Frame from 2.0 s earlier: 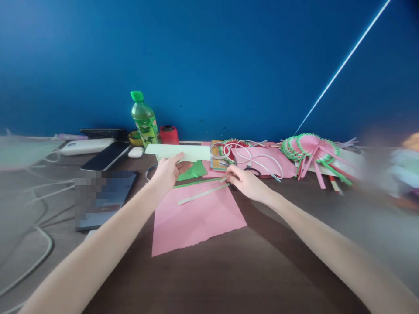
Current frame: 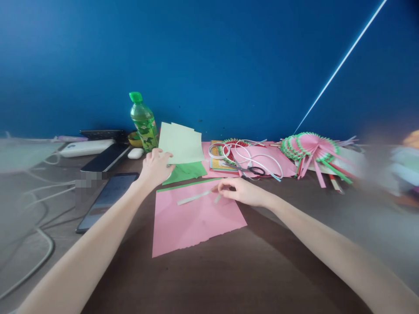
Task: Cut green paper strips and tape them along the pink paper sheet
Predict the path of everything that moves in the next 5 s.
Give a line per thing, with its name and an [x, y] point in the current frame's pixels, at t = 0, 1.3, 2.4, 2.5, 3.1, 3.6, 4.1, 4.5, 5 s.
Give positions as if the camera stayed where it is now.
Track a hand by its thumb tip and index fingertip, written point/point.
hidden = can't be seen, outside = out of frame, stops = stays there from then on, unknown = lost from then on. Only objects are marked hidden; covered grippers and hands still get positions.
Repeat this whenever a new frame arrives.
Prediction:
long pale green paper strip: [197, 196] [182, 201] [189, 195] [189, 195] stops
short white tape piece: [217, 198] [217, 192] [219, 187] [219, 187] hidden hidden hidden hidden hidden
left hand: [174, 164]/[172, 157] [184, 199]/[179, 198] [194, 195]/[187, 194] stops
right hand: [222, 194]/[221, 198] [219, 186]/[222, 192] [222, 181]/[226, 189] [221, 182]/[227, 189] [224, 182]/[229, 184] stops

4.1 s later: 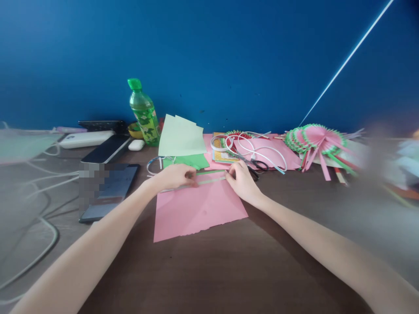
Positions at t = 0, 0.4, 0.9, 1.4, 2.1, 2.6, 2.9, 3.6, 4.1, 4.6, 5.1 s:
thin tape roll: [160, 166] [160, 166] [160, 166] [160, 166] [160, 166] [160, 166] [165, 163] [167, 159] [195, 163] [202, 155] [211, 163]
left hand: [199, 185]/[190, 185] [200, 185]/[189, 184] [200, 186]/[190, 183] [200, 185]/[189, 184] [190, 174]/[185, 180] [155, 165]/[155, 165] [163, 176]/[161, 173] [165, 169]/[161, 169] [184, 176]/[180, 175] [187, 172]/[182, 169] [202, 178]/[197, 174]
right hand: [228, 173]/[233, 176] [228, 173]/[233, 176] [226, 175]/[231, 175] [234, 170]/[227, 173] [228, 176]/[219, 182] [228, 177]/[220, 180] [228, 176]/[221, 179] [222, 180]/[221, 181] [223, 179]/[220, 180] [228, 166]/[222, 171] [225, 161]/[222, 167]

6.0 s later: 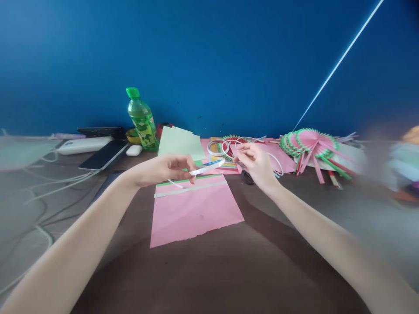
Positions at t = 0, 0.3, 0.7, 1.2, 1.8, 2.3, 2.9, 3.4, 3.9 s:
thin tape roll: [207, 166] [207, 165] [195, 166] [192, 171] [192, 170] [187, 160] [160, 176] hidden hidden
long white tape piece: hidden hidden [218, 161] [217, 159] [218, 162] [224, 161] [214, 166] [215, 169] [210, 176]
left hand: [193, 177]/[192, 175] [192, 176]/[190, 175] [188, 173]/[187, 174] [186, 166]/[191, 174] [191, 170]/[193, 176] [188, 173]/[189, 180] [174, 176]/[172, 173] [197, 182]/[200, 186] [193, 183]/[194, 185]
right hand: [238, 153]/[238, 151] [228, 159]/[220, 156] [230, 157]/[230, 159] [236, 153]/[237, 155] [239, 155]/[240, 157] [240, 154]/[244, 161] [239, 155]/[239, 162] [231, 159]/[232, 164] [224, 169]/[227, 173]

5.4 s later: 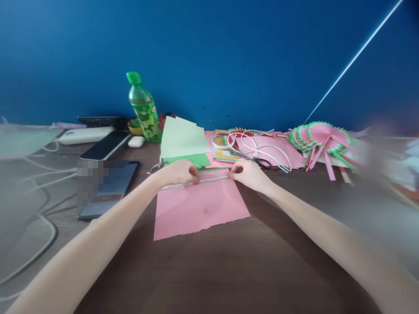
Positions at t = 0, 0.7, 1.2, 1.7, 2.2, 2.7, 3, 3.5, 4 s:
right hand: [229, 174]/[233, 178] [228, 175]/[233, 178] [230, 175]/[234, 175] [236, 170]/[232, 170] [229, 177]/[219, 182] [229, 177]/[220, 178] [228, 177]/[220, 178] [225, 178]/[224, 176] [225, 177]/[224, 176]

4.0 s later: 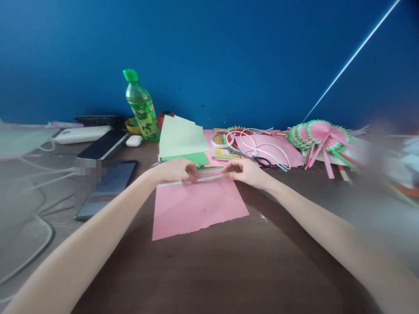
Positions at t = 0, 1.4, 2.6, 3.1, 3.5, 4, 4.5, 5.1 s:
long pale green paper strip: [194, 181] [198, 182] [203, 171] [204, 170] [204, 170] [212, 167] [214, 167] [222, 169]
left hand: [194, 181]/[193, 181] [195, 183]/[192, 177] [210, 174]/[210, 180] [210, 174]/[212, 177] [210, 174]/[217, 176] [211, 168]/[208, 176] [214, 168]/[215, 175] [217, 171]/[218, 181]
right hand: [224, 176]/[223, 175] [226, 176]/[223, 175] [233, 163]/[232, 164] [231, 166]/[230, 165] [230, 165]/[229, 165] [229, 166]/[227, 169] [229, 166]/[228, 168] [228, 171]/[228, 177]

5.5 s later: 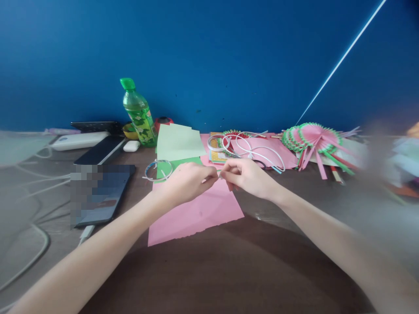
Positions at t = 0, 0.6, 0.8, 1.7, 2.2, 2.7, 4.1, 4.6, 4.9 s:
long pale green paper strip: [218, 175] [218, 177] [218, 175] [218, 173] [219, 174] [224, 177] [180, 197] [182, 195] [183, 195]
right hand: [223, 176]/[224, 180] [222, 177]/[222, 184] [221, 176]/[221, 181] [224, 171]/[226, 178] [225, 171]/[228, 176] [227, 167]/[230, 170] [224, 172]/[221, 172] stops

